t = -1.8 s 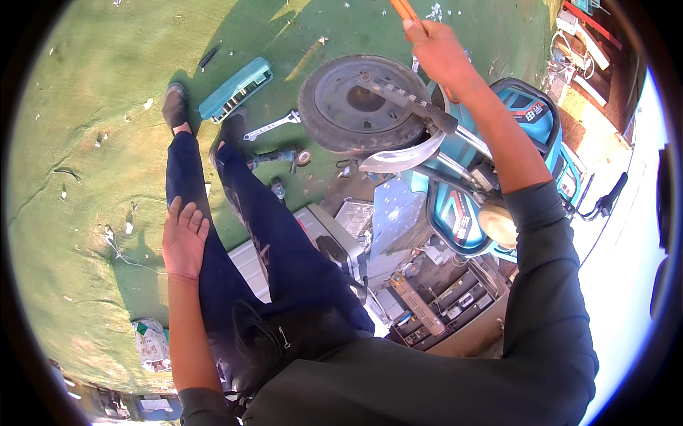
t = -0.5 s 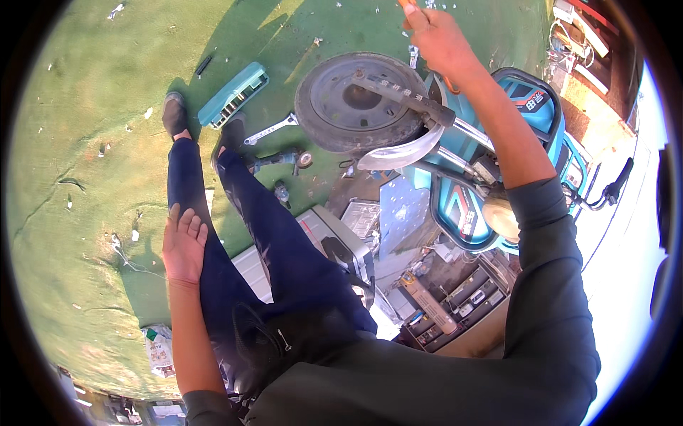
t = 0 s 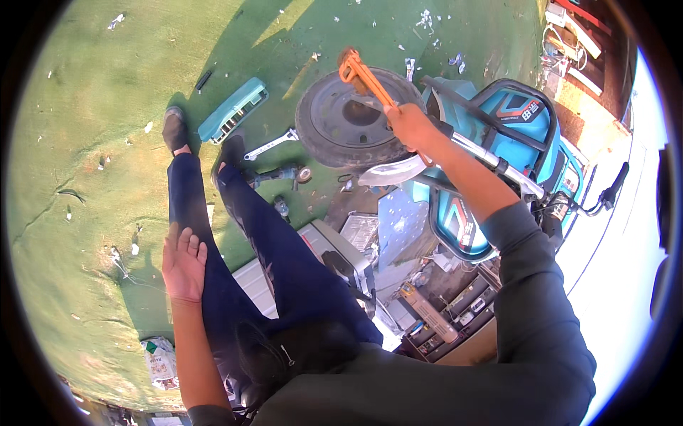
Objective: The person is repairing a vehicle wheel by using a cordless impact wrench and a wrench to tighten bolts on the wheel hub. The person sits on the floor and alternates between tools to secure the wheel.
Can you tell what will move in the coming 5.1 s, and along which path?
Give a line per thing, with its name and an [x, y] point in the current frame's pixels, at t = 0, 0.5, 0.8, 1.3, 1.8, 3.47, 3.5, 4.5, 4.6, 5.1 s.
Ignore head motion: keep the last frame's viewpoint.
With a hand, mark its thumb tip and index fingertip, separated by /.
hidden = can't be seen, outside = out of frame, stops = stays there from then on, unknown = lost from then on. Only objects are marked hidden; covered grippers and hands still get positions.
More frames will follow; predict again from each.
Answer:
orange pipe wrench: [374, 86] [378, 97] [428, 65] [356, 52] [392, 87] [388, 38] [388, 36] [433, 52] [433, 51] [434, 46]
right hand: [386, 102]/[394, 120] [386, 105]/[395, 113] outside [376, 66]/[384, 92] [401, 109]/[406, 127] [415, 31]/[414, 49] [403, 65]/[406, 79] outside outside outside

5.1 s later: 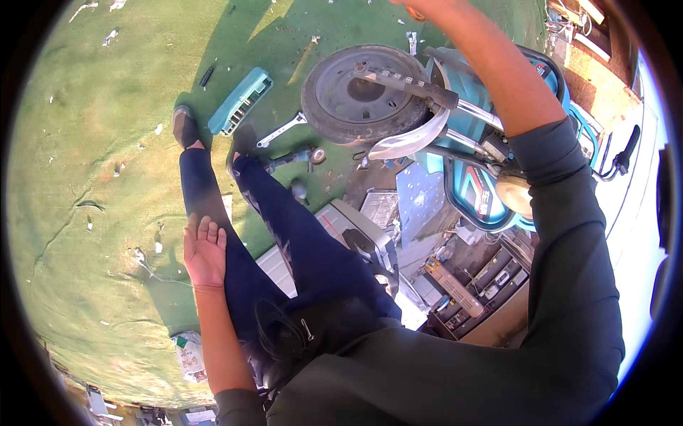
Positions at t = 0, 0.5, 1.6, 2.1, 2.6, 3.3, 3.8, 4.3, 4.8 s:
orange pipe wrench: [415, 14] [339, 55] [371, 61] [361, 35] hidden hidden [295, 135] [274, 140] [268, 95]
left hand: [183, 231]/[193, 213] [182, 237]/[191, 219] [179, 229]/[189, 210] [183, 224]/[193, 206] [183, 229]/[192, 211] [184, 232]/[193, 216] [170, 175]/[181, 169] [262, 133]/[256, 121] [314, 142]/[336, 107]
right hand: outside [358, 58]/[377, 88] [387, 75]/[394, 97] [385, 62]/[396, 81] outside [384, 41]/[388, 59] [312, 165]/[316, 189] [268, 164]/[267, 178] [222, 146]/[225, 135]

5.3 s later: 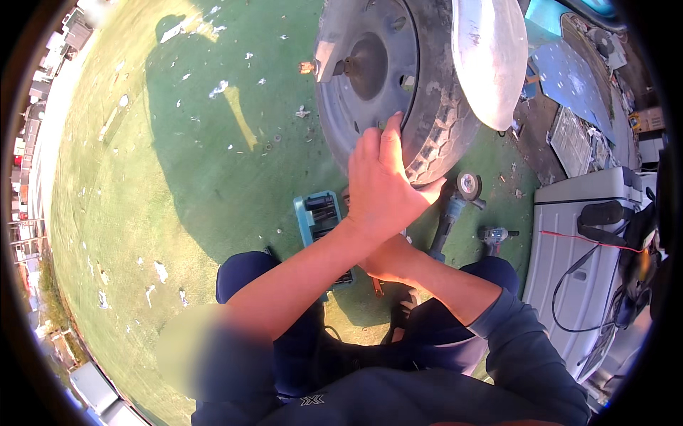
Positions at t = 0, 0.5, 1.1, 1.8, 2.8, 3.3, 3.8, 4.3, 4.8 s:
orange pipe wrench: [376, 283] [390, 293] [405, 215] [393, 212] [380, 215] [376, 216] [374, 219] [362, 215] [374, 235]
front wheel with fork and fender: [393, 80] [395, 80] [300, 58] [305, 67] [302, 72] [301, 72] [302, 70] [293, 88] [298, 85]
teal socket set case: [319, 222] [319, 222] [319, 222] [319, 222] [319, 222] [319, 222] [319, 222] [319, 222] [320, 259]
left hand: [432, 180]/[396, 113] [432, 177]/[391, 109] [273, 140]/[229, 100] [304, 137]/[244, 99] [315, 133]/[255, 95] [323, 137]/[254, 96] [323, 138]/[254, 96] [327, 124]/[266, 87] [329, 126]/[276, 83]
right hand: [348, 253]/[350, 239] [362, 269]/[367, 250] [366, 266]/[374, 254] [365, 262]/[373, 250] [366, 260]/[374, 248] [365, 259]/[374, 247] [363, 258]/[373, 246] [339, 228]/[355, 218] [304, 219]/[303, 210]

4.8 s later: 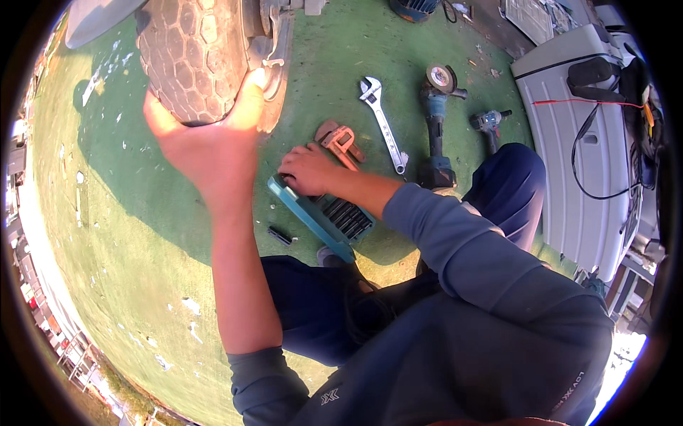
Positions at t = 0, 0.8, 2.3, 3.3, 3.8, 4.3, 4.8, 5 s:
front wheel with fork and fender: [211, 55] [222, 31] [251, 28] [255, 32] [249, 35] [257, 39] [265, 36] [273, 32]
teal socket set case: [323, 215] [373, 232] stops
silver adjustable wrench: [383, 124] [379, 120] [343, 39] [337, 26] stops
left hand: [252, 71]/[177, 62] [252, 79]/[175, 71] [285, 81]/[216, 48] [286, 75]/[222, 38] [281, 70]/[222, 36] [295, 69]/[240, 34] [291, 75]/[227, 39] [298, 75]/[235, 38]
right hand: [291, 183]/[285, 175] [381, 145]/[390, 137] [337, 38]/[345, 35] [323, 25]/[341, 32] stops

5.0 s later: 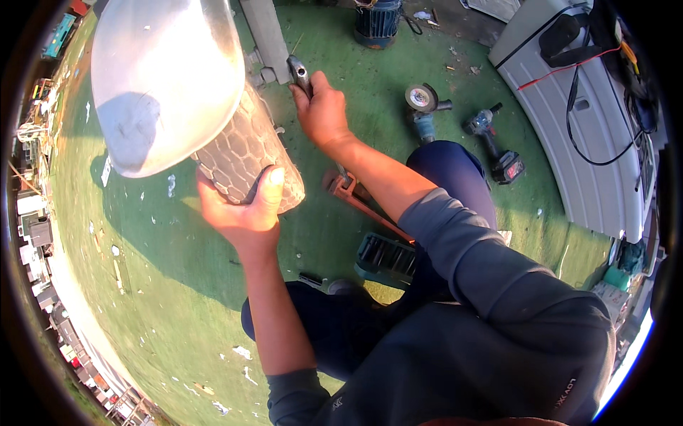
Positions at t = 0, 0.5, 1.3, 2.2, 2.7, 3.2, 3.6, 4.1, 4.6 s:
front wheel with fork and fender: [244, 133] [229, 134] [221, 142] [242, 144] [234, 106] [235, 117] [246, 126] [225, 111] [191, 114]
silver adjustable wrench: [304, 85] [322, 116] [323, 115] [305, 82] [302, 96] [305, 103] [307, 96] [362, 152] [386, 174]
left hand: [273, 167]/[218, 142] [250, 177]/[207, 156] [253, 185]/[204, 162] [270, 183]/[218, 162] [239, 194]/[209, 169] [227, 173]/[208, 159] [260, 166]/[218, 146] [216, 199]/[199, 171] [166, 219]/[154, 195]
right hand: [294, 88]/[312, 92] [340, 157]/[331, 187] [333, 161]/[335, 191] [297, 91]/[308, 90] [295, 106]/[302, 99] [301, 120]/[304, 134] [303, 112]/[309, 127] [342, 134]/[347, 160] [357, 160]/[360, 184]

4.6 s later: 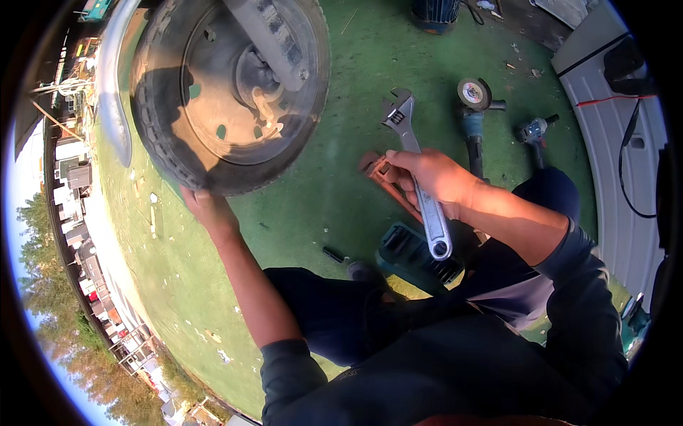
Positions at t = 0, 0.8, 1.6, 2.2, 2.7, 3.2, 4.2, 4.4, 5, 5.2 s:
front wheel with fork and fender: [231, 87] [240, 71] [240, 71] [238, 79] [235, 92] [234, 103] [236, 83] [240, 79] [238, 78] [231, 86]
silver adjustable wrench: [418, 173] [411, 183] [413, 190] [317, 326] [296, 317] [293, 318] [338, 264] [374, 230] [394, 203] [393, 204]
left hand: [197, 185]/[190, 160] [214, 155]/[198, 145] [214, 155]/[199, 145] [219, 158]/[200, 152] [226, 160]/[198, 157] [228, 163]/[200, 160] [236, 171]/[205, 171] [234, 166]/[205, 165] [235, 165]/[207, 162] [249, 168]/[208, 164]
right hand: [391, 153]/[389, 178] [382, 173]/[382, 182] [380, 183]/[394, 203] [430, 411]/[397, 353] [405, 425]/[368, 355] outside/[364, 359] [358, 335]/[367, 297] [366, 276]/[388, 259] [362, 216]/[391, 222] [362, 215]/[386, 212]

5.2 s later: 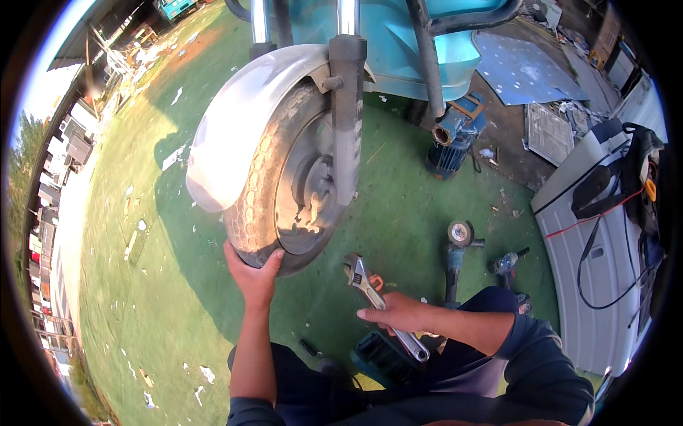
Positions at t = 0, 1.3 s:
front wheel with fork and fender: [288, 179] [288, 193]

